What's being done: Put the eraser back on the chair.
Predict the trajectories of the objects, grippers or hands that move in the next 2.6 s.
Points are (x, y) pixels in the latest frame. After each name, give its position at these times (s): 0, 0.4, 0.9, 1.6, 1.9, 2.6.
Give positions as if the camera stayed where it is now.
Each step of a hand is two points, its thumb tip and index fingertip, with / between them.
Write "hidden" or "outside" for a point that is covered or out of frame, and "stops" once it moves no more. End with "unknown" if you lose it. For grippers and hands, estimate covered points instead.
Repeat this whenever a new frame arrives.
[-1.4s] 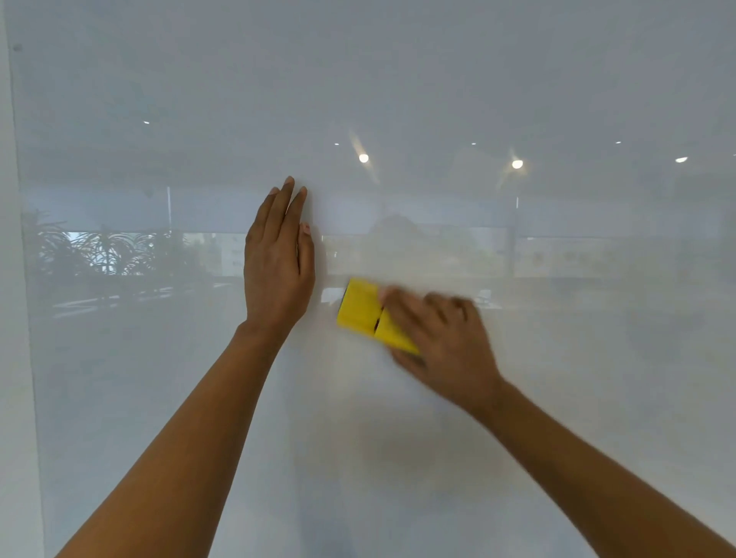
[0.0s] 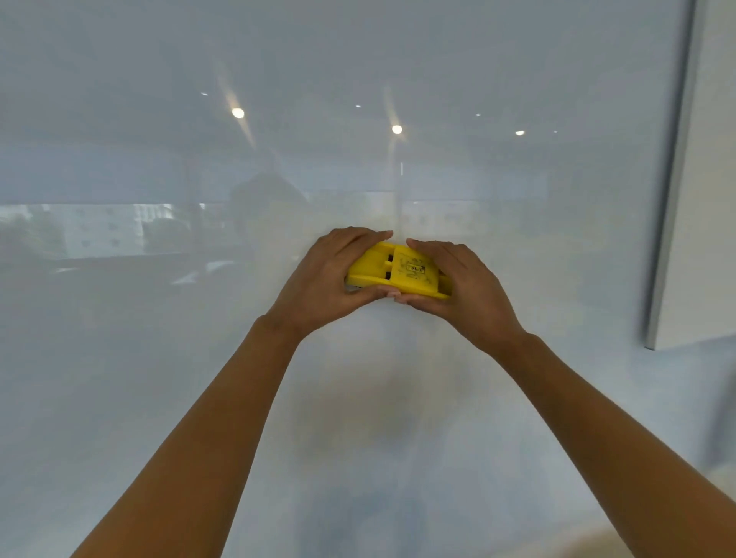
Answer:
yellow whiteboard eraser: (398, 270) (519, 335) (728, 510) outside outside outside
left hand: (399, 293)/(391, 238) (516, 356)/(507, 311) (715, 521)/(701, 469) outside outside outside
right hand: (403, 302)/(414, 245) (530, 368)/(537, 318) (725, 535)/outside outside outside outside

